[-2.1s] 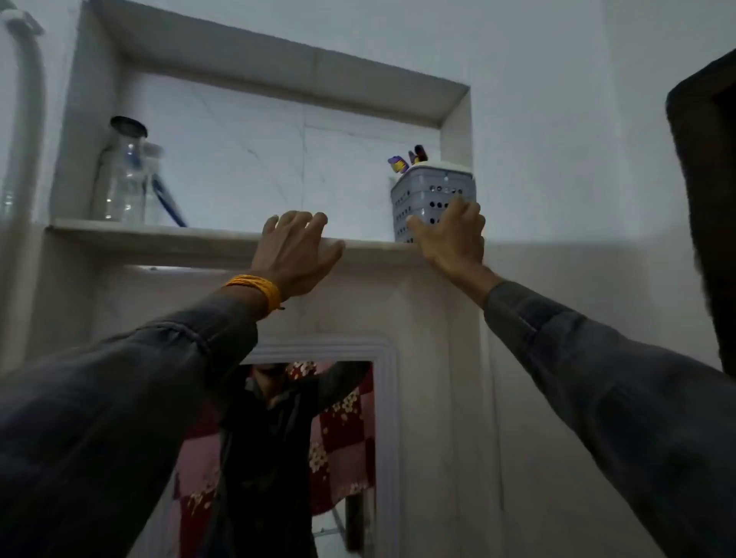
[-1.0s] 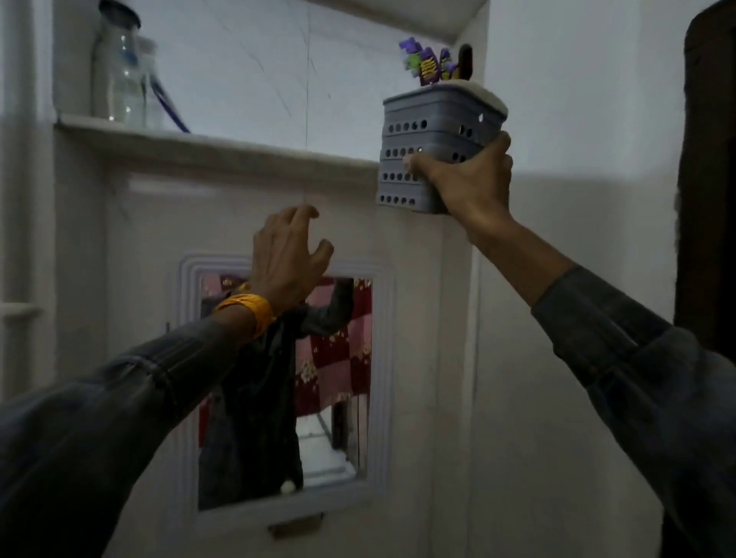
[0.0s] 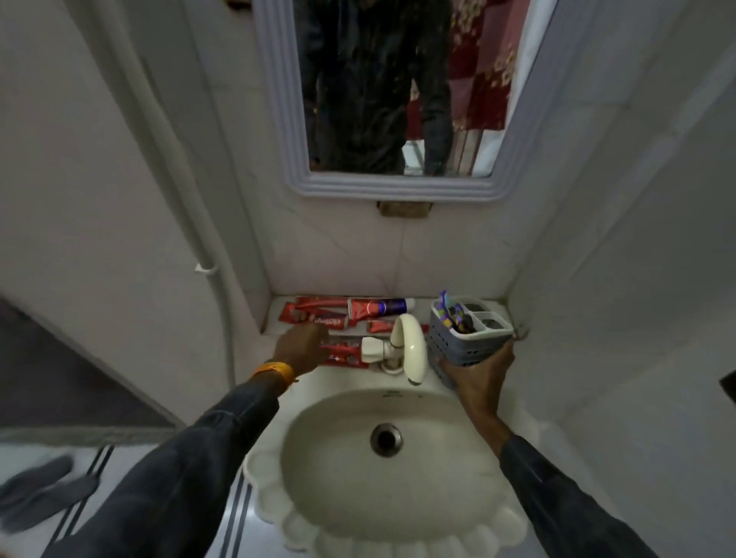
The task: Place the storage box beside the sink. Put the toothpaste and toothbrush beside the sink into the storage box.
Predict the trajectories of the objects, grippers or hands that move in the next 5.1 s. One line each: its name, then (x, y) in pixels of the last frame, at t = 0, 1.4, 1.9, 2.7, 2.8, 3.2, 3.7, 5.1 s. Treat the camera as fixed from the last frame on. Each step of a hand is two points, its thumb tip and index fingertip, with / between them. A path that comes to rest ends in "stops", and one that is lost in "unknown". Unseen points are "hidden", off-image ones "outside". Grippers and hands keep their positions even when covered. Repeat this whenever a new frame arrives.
small red toothpaste tube: (342, 344) (414, 263) (449, 316) hidden hidden hidden hidden hidden
wide red Colgate toothpaste tube: (313, 318) (313, 318) (313, 318) (310, 318) (312, 318) (344, 290) (435, 284) (443, 319)
left hand: (332, 351)/(326, 343) (431, 276)/(427, 267) (435, 307)/(439, 306) (343, 322)/(341, 311) (341, 324)/(339, 312) (358, 298)/(355, 280) (430, 302)/(455, 286) (381, 314)/(375, 304)
right hand: (429, 362)/(495, 332) (429, 372)/(477, 342) (432, 376)/(480, 346) (431, 383)/(481, 349) (431, 383)/(482, 349) (431, 379)/(484, 346) (427, 373)/(478, 345) (426, 382)/(479, 350)

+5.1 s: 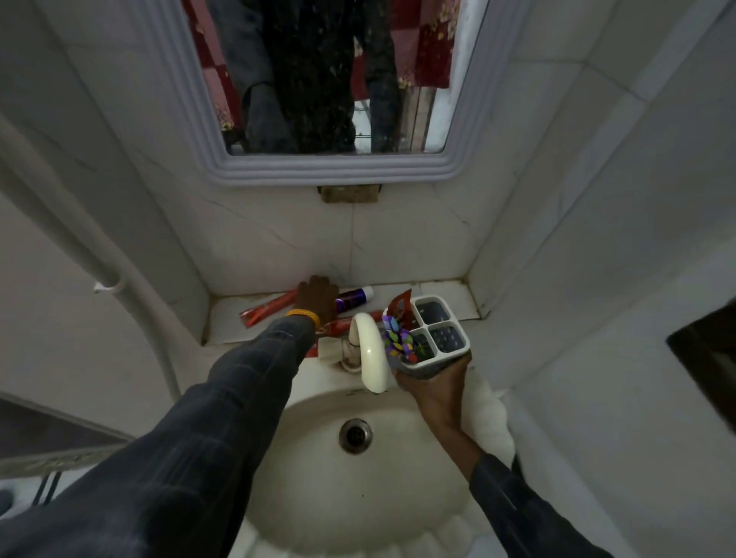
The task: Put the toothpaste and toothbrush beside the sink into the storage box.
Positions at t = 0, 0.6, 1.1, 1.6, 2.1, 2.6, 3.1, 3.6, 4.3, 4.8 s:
gray perforated storage box: (427, 336) (429, 340) (409, 346) (427, 341) (431, 339) (430, 342) (429, 344) (431, 343) (431, 341) (432, 352)
red and purple toothpaste tube: (344, 301) (417, 254) (415, 309) (440, 309) stops
small red toothpaste tube: (312, 351) (312, 351) (312, 351) (312, 351) (293, 340) (418, 267) (436, 321) stops
slim red toothpaste tube: (269, 307) (269, 307) (269, 307) (269, 307) (269, 307) (269, 307) (269, 307) (282, 302) (362, 257) (448, 335)
left hand: (339, 306)/(331, 294) (401, 242)/(400, 222) (406, 287)/(406, 286) (305, 337)/(300, 331) (293, 344)/(291, 335) (425, 270)/(414, 257) (433, 295)/(431, 294) (277, 311)/(271, 296) (357, 245)/(354, 238) (450, 321)/(444, 317)
right hand: (391, 376)/(444, 336) (390, 367)/(445, 333) (372, 379)/(424, 335) (388, 378)/(443, 339) stops

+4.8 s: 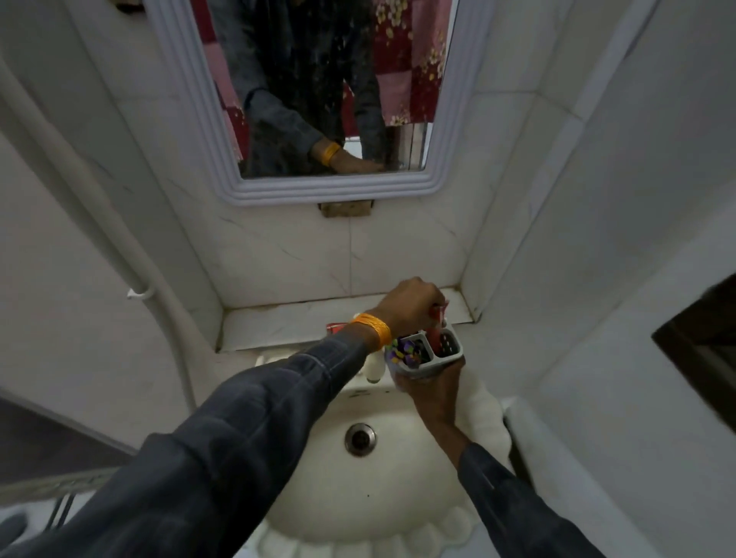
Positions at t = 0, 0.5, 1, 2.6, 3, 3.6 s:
gray perforated storage box: (427, 351) (423, 343) (425, 343) hidden (430, 348) (457, 269)
small red toothpaste tube: (337, 328) (337, 328) (356, 325) (446, 342) (446, 333) (481, 261)
left hand: (438, 317)/(433, 315) (352, 301)/(348, 299) (348, 328)/(342, 326) (449, 320)/(444, 310) (455, 313)/(430, 314) (390, 261)/(378, 240)

